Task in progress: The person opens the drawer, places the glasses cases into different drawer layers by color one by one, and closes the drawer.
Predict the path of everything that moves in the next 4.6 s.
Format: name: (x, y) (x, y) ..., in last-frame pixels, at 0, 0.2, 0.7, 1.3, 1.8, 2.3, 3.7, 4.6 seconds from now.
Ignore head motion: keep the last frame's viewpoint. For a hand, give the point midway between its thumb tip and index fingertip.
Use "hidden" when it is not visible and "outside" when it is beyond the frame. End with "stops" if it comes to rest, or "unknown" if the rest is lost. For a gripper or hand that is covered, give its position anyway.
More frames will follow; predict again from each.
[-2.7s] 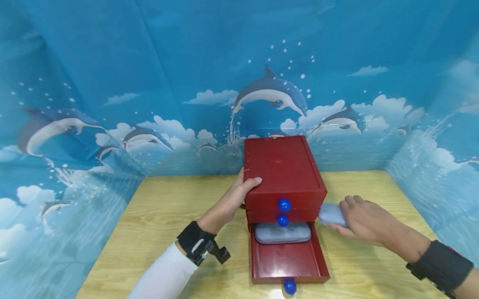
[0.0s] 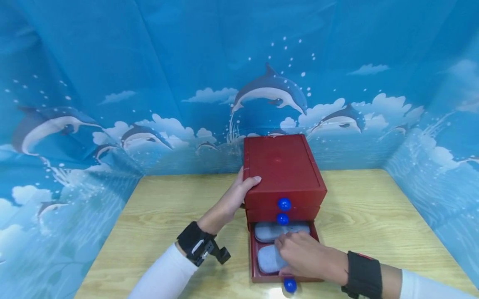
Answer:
red drawer with blue knob: (287, 258) (287, 258) (287, 258) (287, 258) (287, 258) (288, 258) (283, 241) (281, 227)
right hand: (277, 261) (277, 264) (277, 265) (282, 258) (303, 289) outside (280, 258) (278, 232)

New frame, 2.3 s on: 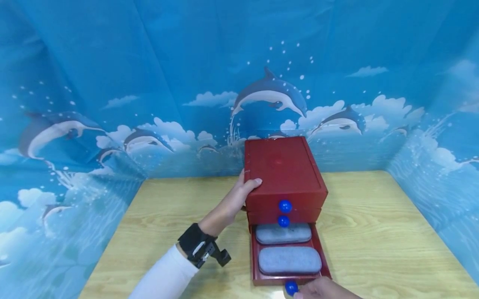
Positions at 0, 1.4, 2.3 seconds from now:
red drawer with blue knob: (289, 261) (284, 244) (282, 229)
right hand: outside (281, 260) (279, 234)

